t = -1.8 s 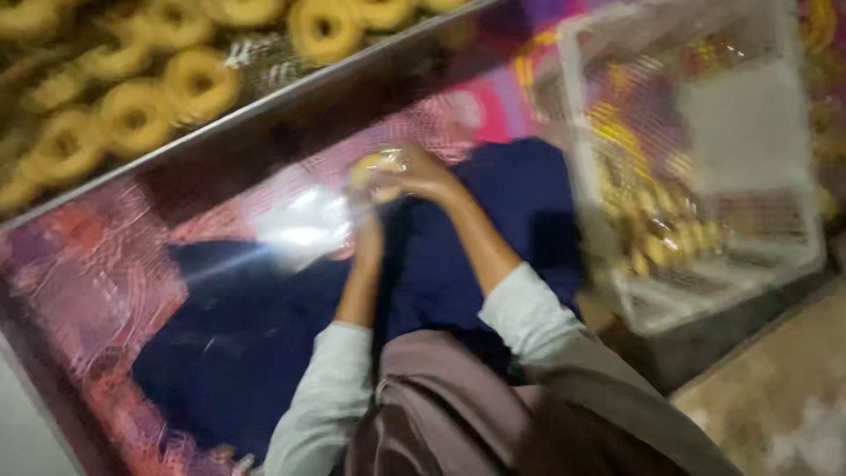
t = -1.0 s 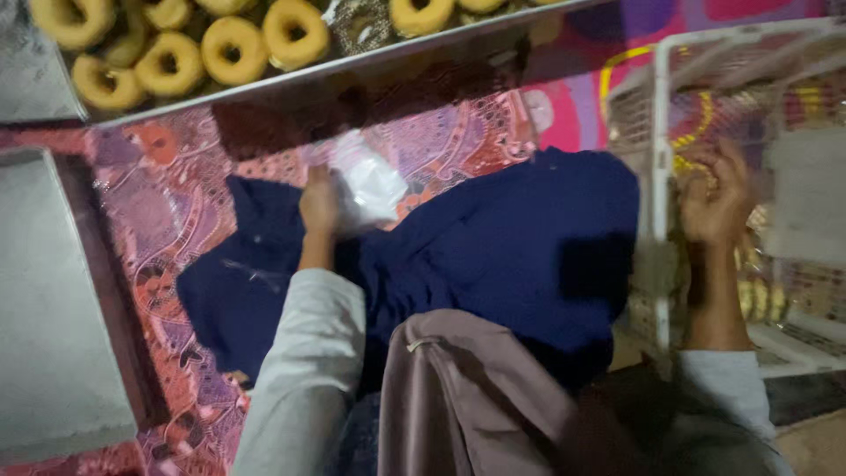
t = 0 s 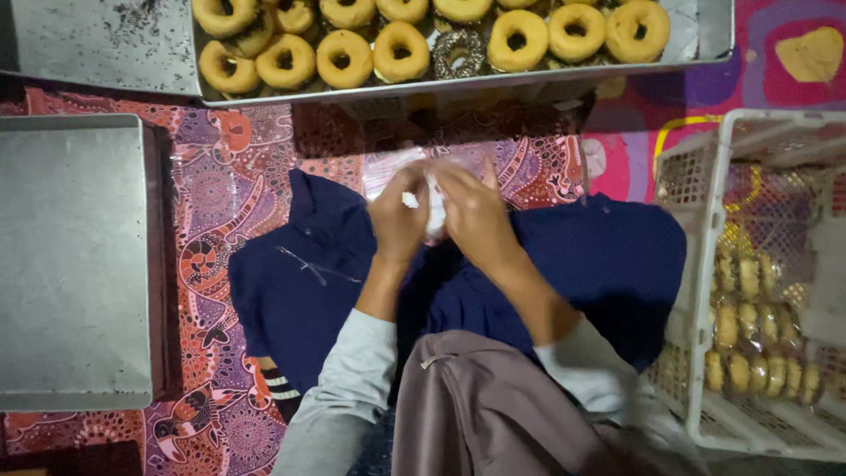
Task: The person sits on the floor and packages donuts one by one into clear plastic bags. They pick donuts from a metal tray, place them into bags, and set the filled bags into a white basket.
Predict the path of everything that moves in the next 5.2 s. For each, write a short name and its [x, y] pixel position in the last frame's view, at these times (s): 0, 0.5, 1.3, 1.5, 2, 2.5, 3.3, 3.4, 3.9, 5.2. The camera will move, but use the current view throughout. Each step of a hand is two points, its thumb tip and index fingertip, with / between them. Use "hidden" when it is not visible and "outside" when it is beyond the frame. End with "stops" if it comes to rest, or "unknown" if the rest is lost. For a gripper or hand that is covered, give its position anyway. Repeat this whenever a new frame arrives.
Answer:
chocolate sprinkle donut: [517, 41] [517, 41] [418, 147] [418, 136] [335, 255] [295, 345] [324, 291] [337, 304] [300, 294] [302, 329]
clear plastic bag: [420, 182] [384, 127] [391, 138] [377, 144] [302, 286] [263, 357] [295, 299] [313, 302] [285, 312] [305, 354]
left hand: [423, 180]/[419, 165] [380, 121]/[370, 116] [343, 134]/[382, 110] [376, 186]/[334, 156] [290, 283]/[290, 277] [250, 326]/[252, 320] [252, 336]/[233, 314] [248, 330]/[250, 307] [259, 329]/[272, 332] [267, 354]/[268, 331]
right hand: [448, 188]/[440, 148] [476, 71]/[496, 66] [405, 178]/[430, 118] [395, 177]/[430, 116] [354, 262]/[353, 222] [285, 341]/[274, 334] [335, 314]/[320, 280] [336, 306]/[324, 286] [325, 256]/[334, 268] [326, 299]/[316, 295]

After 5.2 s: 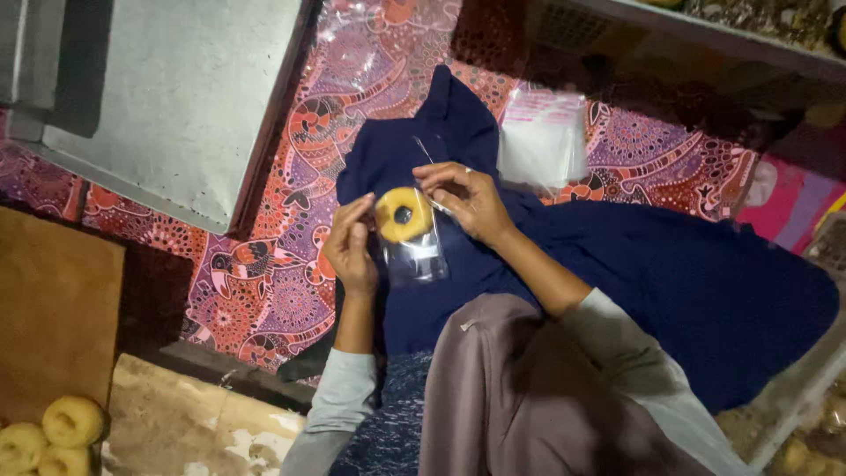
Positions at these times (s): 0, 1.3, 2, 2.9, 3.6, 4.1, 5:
chocolate sprinkle donut: [403, 214] [407, 207] [416, 197] [597, 133] [611, 145] stops
clear plastic bag: [410, 235] [413, 214] [416, 200] [597, 133] [611, 147] stops
clear plastic bag: hidden hidden hidden hidden [542, 94] [553, 99] [599, 66]
left hand: [362, 223]/[368, 204] [401, 256]/[406, 242] [389, 240]/[387, 239] [525, 137]/[522, 123] [552, 84]/[536, 41] [543, 102]/[534, 77] [595, 82]/[603, 71]
right hand: [434, 196]/[427, 187] [445, 235]/[441, 226] [458, 210]/[459, 208] [611, 126]/[601, 134] [561, 93]/[561, 83] [654, 104]/[654, 93] [608, 91]/[610, 50]

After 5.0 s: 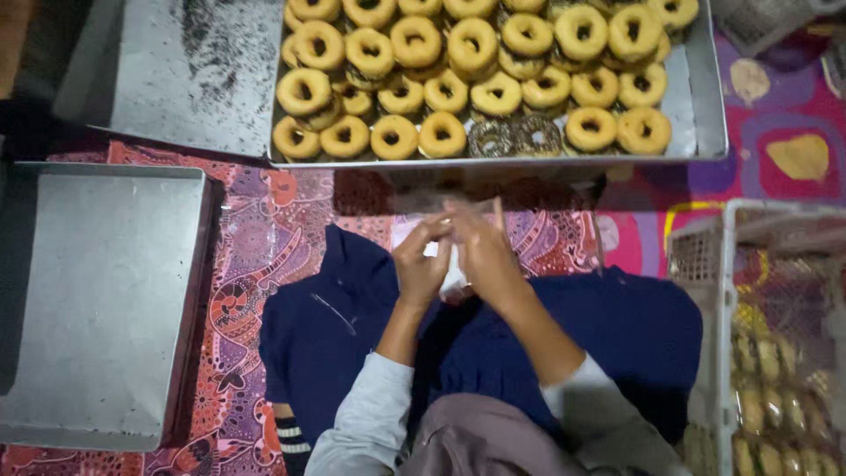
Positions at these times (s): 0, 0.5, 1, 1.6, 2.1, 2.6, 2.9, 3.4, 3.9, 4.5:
chocolate sprinkle donut: [442, 136] [451, 142] [432, 208] [354, 268] [324, 378] [321, 377] [315, 373] [354, 388] [362, 399] [358, 392]
clear plastic bag: [443, 222] [401, 208] [391, 204] [346, 270] [320, 367] [320, 362] [308, 371] [354, 383] [362, 387] [355, 384]
left hand: [445, 233]/[445, 226] [379, 198]/[376, 192] [349, 203]/[372, 197] [338, 274]/[334, 260] [308, 351]/[311, 339] [306, 363]/[309, 349] [294, 371]/[284, 355] [338, 371]/[329, 370] [332, 367]/[345, 365] [322, 370]/[330, 370]
right hand: [458, 236]/[447, 210] [443, 157]/[468, 137] [430, 233]/[459, 172] [363, 282]/[375, 224] [334, 358]/[321, 347] [388, 313]/[381, 297] [367, 357]/[356, 340] [382, 346]/[368, 338] [375, 363]/[373, 358] [381, 356]/[374, 362]

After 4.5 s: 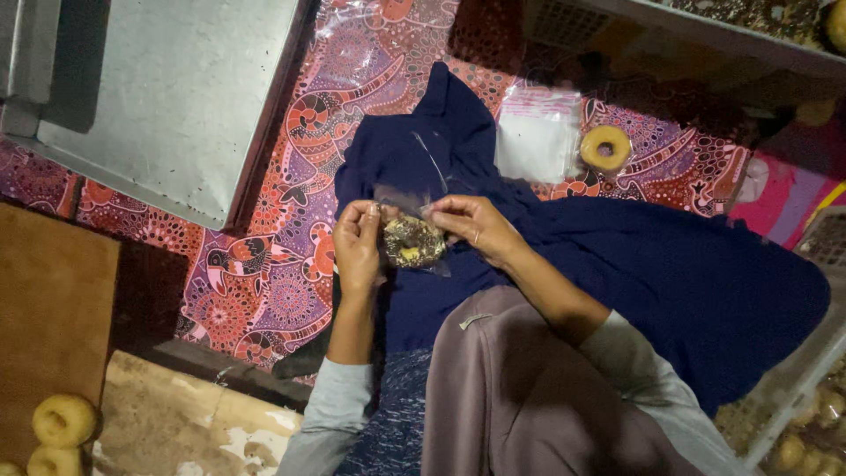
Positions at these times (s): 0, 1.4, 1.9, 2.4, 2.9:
chocolate sprinkle donut: [412, 241] [623, 125] stops
golden ring donut: [838, 22] [838, 22] [838, 22] [838, 22] outside
clear plastic bag: [411, 233] [623, 128] stops
clear plastic bag: hidden hidden [545, 65] [604, 75] [595, 27]
left hand: [375, 209]/[383, 212] [515, 125]/[520, 117] [529, 65]/[522, 29] [596, 38]/outside outside
right hand: [439, 213]/[429, 217] [646, 98]/[660, 90] [557, 91]/[572, 62] [589, 106]/[616, 46] outside

